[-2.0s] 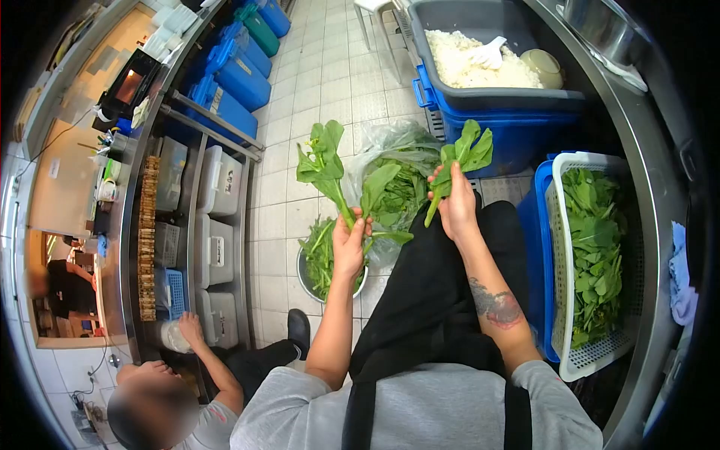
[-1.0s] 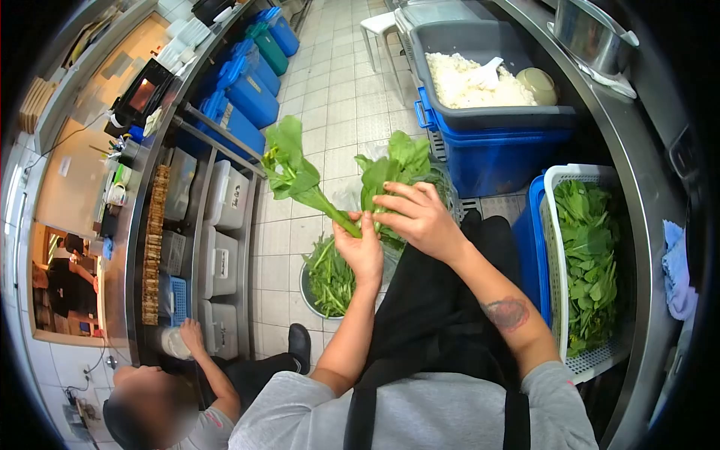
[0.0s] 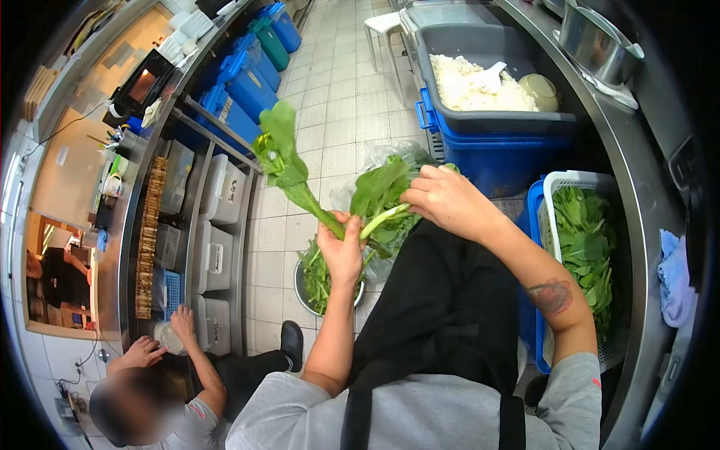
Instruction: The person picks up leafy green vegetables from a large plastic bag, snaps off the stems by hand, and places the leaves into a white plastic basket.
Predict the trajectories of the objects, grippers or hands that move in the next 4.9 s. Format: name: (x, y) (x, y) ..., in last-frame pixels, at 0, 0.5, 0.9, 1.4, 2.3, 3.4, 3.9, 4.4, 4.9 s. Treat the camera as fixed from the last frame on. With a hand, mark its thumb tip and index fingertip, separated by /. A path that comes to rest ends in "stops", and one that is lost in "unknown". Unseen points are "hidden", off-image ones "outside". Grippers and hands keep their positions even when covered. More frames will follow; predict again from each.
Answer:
leafy green stalk with flower buds: (297, 183) (306, 193) (297, 197) (349, 189) (424, 178) (442, 179) (413, 173) (447, 188) (422, 173)
leafy green stalk with pale stem: (385, 211) (392, 208) (387, 208) (402, 224) (443, 261) hidden (439, 233) (445, 254) (435, 251)
handful of torn green leaves: hidden hidden hidden hidden hidden (475, 237) (495, 180) (472, 227) (509, 188)
left hand: (355, 217)/(342, 219) (366, 217)/(356, 219) (363, 218)/(354, 221) (384, 221)/(380, 221) (430, 240)/(425, 230) (418, 230)/(423, 256) (409, 216)/(407, 226) (426, 233)/(418, 232) (408, 230)/(403, 232)
right hand: (416, 211)/(415, 204) (438, 169)/(436, 171) (411, 221)/(414, 216) (426, 227)/(421, 215) (436, 257)/(443, 236) (459, 218)/(450, 205) (467, 182)/(472, 176) (449, 227)/(441, 214) (490, 164)/(491, 162)

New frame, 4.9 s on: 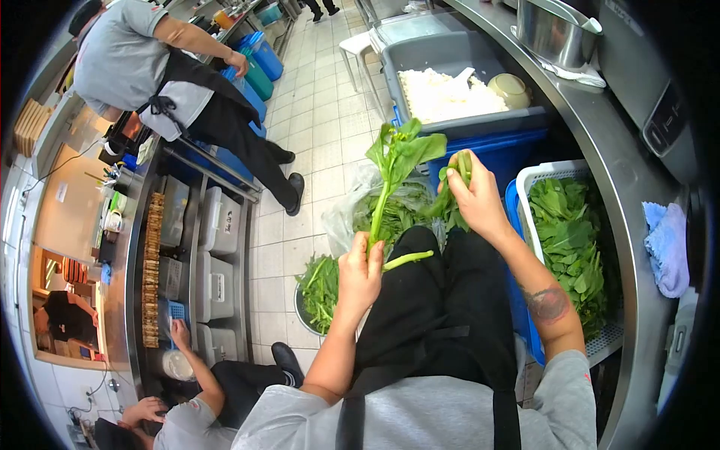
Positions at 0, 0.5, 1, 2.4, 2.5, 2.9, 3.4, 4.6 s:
leafy green stalk with flower buds: (387, 189) (408, 196) (391, 251) (309, 257) (314, 260) (322, 250) (325, 251) (342, 234)
leafy green stalk with pale stem: (407, 259) (443, 281) (381, 302) (318, 299) (323, 301) (334, 288) (336, 290) (351, 266)
handful of torn green leaves: (453, 191) (433, 212) (425, 215) (576, 226) (570, 229) stops
left hand: (379, 242)/(376, 245) (407, 255)/(412, 263) (375, 272)/(365, 271) (301, 274)/(303, 279) (306, 276)/(307, 283) (315, 266)/(314, 273) (318, 268)/(320, 275) (333, 244)/(346, 251)
right hand: (448, 171)/(450, 169) (416, 209)/(420, 202) (425, 222)/(419, 205) (602, 200)/(592, 197) (607, 202)/(598, 197) (578, 278)/(586, 268) (582, 279)/(584, 277) (587, 280)/(590, 280)

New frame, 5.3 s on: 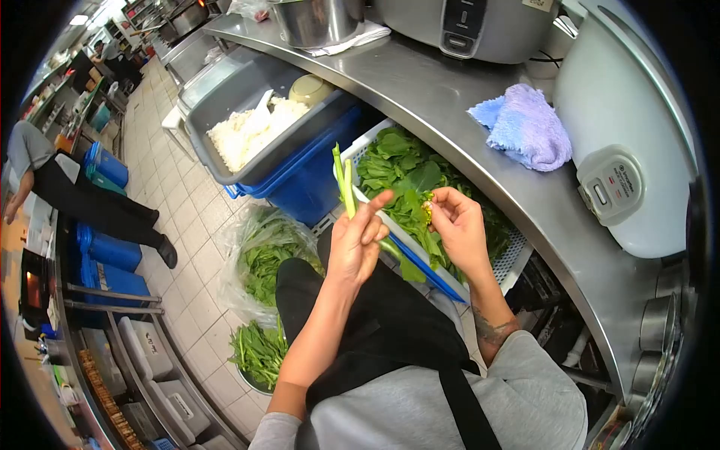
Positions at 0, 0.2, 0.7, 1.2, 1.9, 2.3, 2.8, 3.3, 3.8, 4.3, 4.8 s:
leafy green stalk with flower buds: (340, 178) (393, 184) (384, 166) (235, 257) (236, 366) hidden hidden hidden hidden hidden hidden
leafy green stalk with pale stem: (350, 191) (401, 198) (392, 185) (242, 263) hidden hidden hidden hidden hidden hidden hidden
thick leafy green stalk: hidden hidden hidden hidden hidden hidden hidden hidden (225, 249) (236, 230) (253, 229)
left hand: (364, 203)/(372, 207) (415, 218)/(412, 218) (407, 202)/(403, 198) (257, 272)/(253, 276) (247, 371)/(244, 376) (258, 338)/(252, 335) (273, 286)/(275, 283) (244, 283)/(243, 279) (205, 249)/(205, 246) (199, 256)/(208, 256) (235, 279)/(232, 278)
right hand: (426, 205)/(425, 207) (441, 198)/(436, 199) (470, 209)/(474, 203) (356, 249)/(355, 243) (219, 349)/(215, 348) (245, 229)/(247, 231) (257, 234)/(259, 235) (255, 237)/(258, 237) (252, 262)/(241, 237) (238, 245)/(240, 250) (250, 242)/(257, 242)

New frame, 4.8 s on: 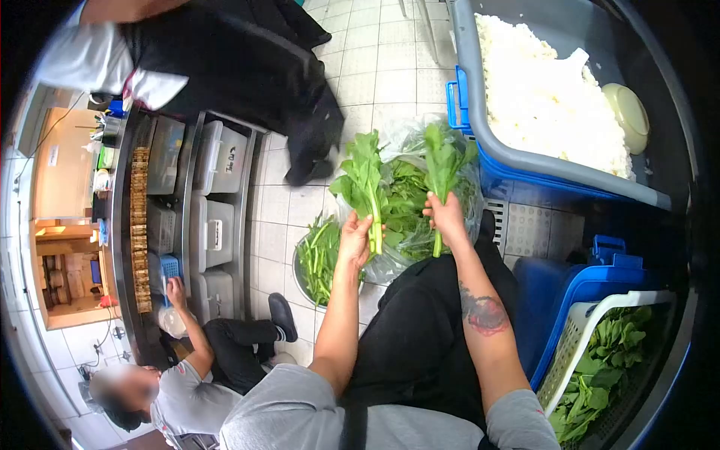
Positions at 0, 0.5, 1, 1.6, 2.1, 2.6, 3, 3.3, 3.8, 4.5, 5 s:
thick leafy green stalk: (441, 180) (408, 185) (350, 209) (271, 272) (269, 328) (280, 333) (300, 330) (325, 332) (344, 385) (344, 378) (373, 377)
left hand: (372, 217)/(368, 209) (378, 221)/(372, 205) (342, 247)/(341, 217) (290, 305)/(298, 296) (270, 370)/(285, 357) (297, 341)/(280, 323) (318, 367)/(301, 346) (327, 375)/(315, 352) (328, 408)/(318, 387) (299, 390)/(334, 381) (310, 410)/(333, 389)
right hand: (426, 195)/(431, 196) (410, 209)/(409, 203) (388, 243)/(372, 229) (332, 359)/(322, 356) (314, 385)/(311, 377) (336, 401)/(317, 396) (325, 386)/(305, 385) (334, 387)/(339, 381) (398, 404)/(359, 421) (437, 405)/(445, 412) (380, 396)/(376, 390)

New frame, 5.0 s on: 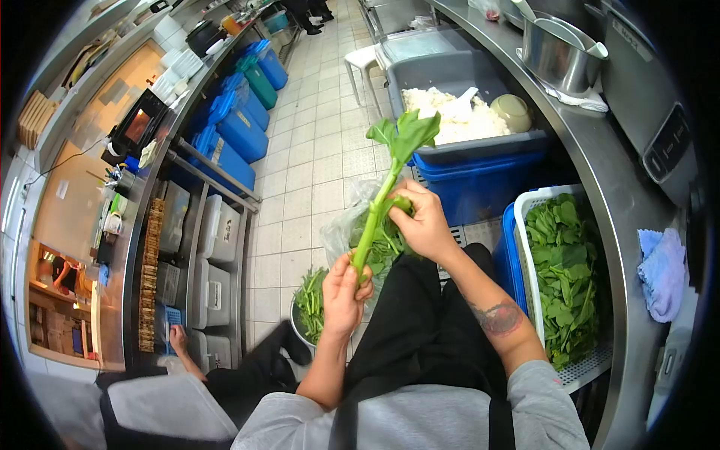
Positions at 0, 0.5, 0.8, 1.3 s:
thick leafy green stalk: (382, 197) (358, 241) (338, 249) (328, 252)
left hand: (351, 266)/(363, 250) (328, 284)/(327, 269) (308, 280)/(306, 265) (305, 271)/(304, 261)
right hand: (389, 211)/(386, 205) (397, 211)/(390, 202) (383, 236)/(378, 227) (363, 221)/(359, 215)

